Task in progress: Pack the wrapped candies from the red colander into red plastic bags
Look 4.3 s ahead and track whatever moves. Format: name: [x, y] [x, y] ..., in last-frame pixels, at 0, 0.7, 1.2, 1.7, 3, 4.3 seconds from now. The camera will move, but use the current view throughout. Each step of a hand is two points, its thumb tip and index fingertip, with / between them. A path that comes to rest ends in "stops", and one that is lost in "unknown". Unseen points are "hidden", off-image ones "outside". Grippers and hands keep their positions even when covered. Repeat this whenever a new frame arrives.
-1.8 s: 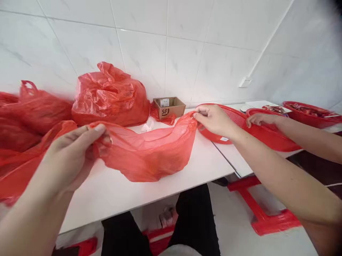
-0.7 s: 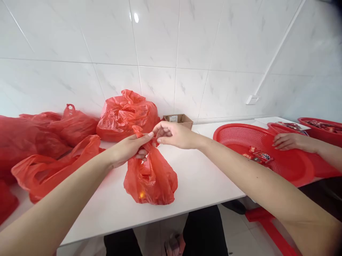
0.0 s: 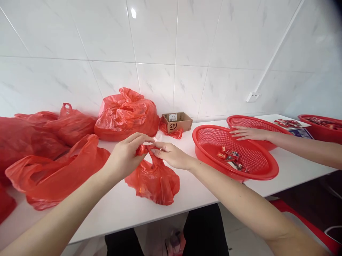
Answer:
red plastic bag: [154, 179] [144, 170] [156, 176] [155, 179] [150, 186] [152, 173]
left hand: [144, 149]/[152, 144] [135, 148]/[140, 158] [153, 180]/[149, 164] [148, 176]/[152, 177] [147, 158]/[149, 163] [153, 165]/[155, 164]
right hand: [150, 150]/[146, 154] [150, 152]/[156, 151] [156, 155]/[162, 154] [151, 177]/[157, 168] [172, 162]/[168, 181] [158, 160]/[159, 158]

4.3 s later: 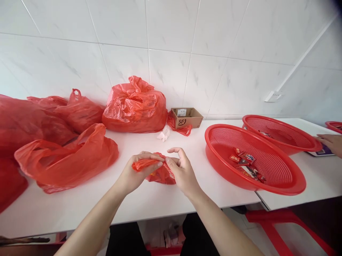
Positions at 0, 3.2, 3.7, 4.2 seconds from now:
red plastic bag: hidden hidden [92, 151] [71, 95]
open red bag of spare bags: [68, 161] [80, 165] [69, 179] [67, 164]
left hand: [161, 163]/[163, 161] [99, 174]/[96, 171] [83, 163]/[79, 165] [77, 112]/[64, 113]
right hand: [167, 157]/[168, 155] [175, 187]/[176, 192] [100, 201]/[104, 176] [112, 157]/[112, 147]

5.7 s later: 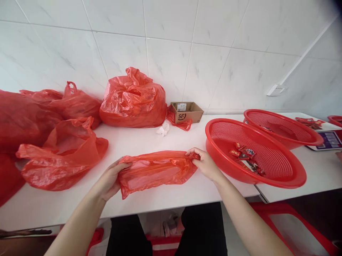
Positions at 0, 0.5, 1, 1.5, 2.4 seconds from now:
red plastic bag: [156, 171] [159, 182] [163, 175] [164, 171] [159, 182]
red plastic colander: [252, 153] [252, 153] [252, 153] [249, 148] [216, 143]
left hand: [132, 163]/[131, 162] [142, 169]/[140, 166] [139, 185]/[141, 185] [144, 169]/[144, 158] [132, 168]/[140, 162]
right hand: [194, 161]/[186, 156] [174, 179]/[168, 172] [186, 178]/[181, 160] [219, 163]/[221, 152] [213, 146]/[217, 143]

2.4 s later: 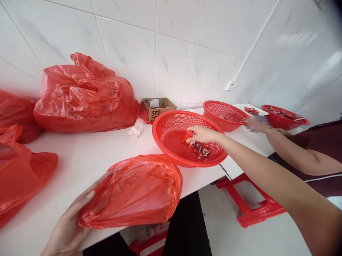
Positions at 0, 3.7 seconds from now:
red plastic bag: [135, 192] [146, 186]
red plastic colander: [190, 138] [140, 119]
bunch of wrapped candies: [199, 148] [151, 162]
left hand: [96, 186]/[107, 174] [112, 191]/[105, 180]
right hand: [187, 141]/[190, 138] [182, 150]/[185, 155]

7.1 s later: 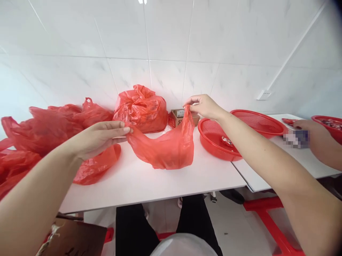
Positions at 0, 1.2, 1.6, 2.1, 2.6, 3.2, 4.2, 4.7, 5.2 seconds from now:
red plastic bag: [165, 149] [154, 149] [166, 159] [162, 160] [163, 164] [166, 164] [170, 173] [163, 164] [160, 172]
left hand: [130, 124]/[129, 126] [147, 137]/[153, 136] [148, 153]/[154, 151] [157, 154]/[161, 154] [157, 158]/[160, 158] [154, 153]/[157, 159] [169, 153]/[167, 163] [166, 157]/[166, 158] [159, 159]/[160, 158]
right hand: [185, 110]/[184, 109] [154, 127]/[148, 125] [168, 128]/[171, 136] [168, 149]/[169, 152] [167, 152]/[171, 157] [171, 148]/[174, 153] [164, 146]/[163, 140] [170, 159]/[166, 152] [163, 164]/[164, 158]

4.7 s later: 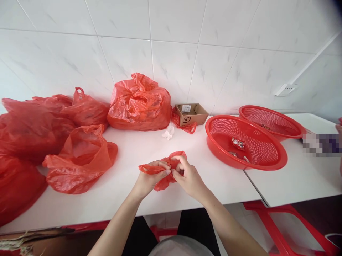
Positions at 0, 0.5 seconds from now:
red plastic bag: [165, 174] [161, 182]
left hand: [170, 169]/[169, 169] [161, 169]/[162, 168]
right hand: [174, 170]/[170, 160] [165, 176]/[167, 168]

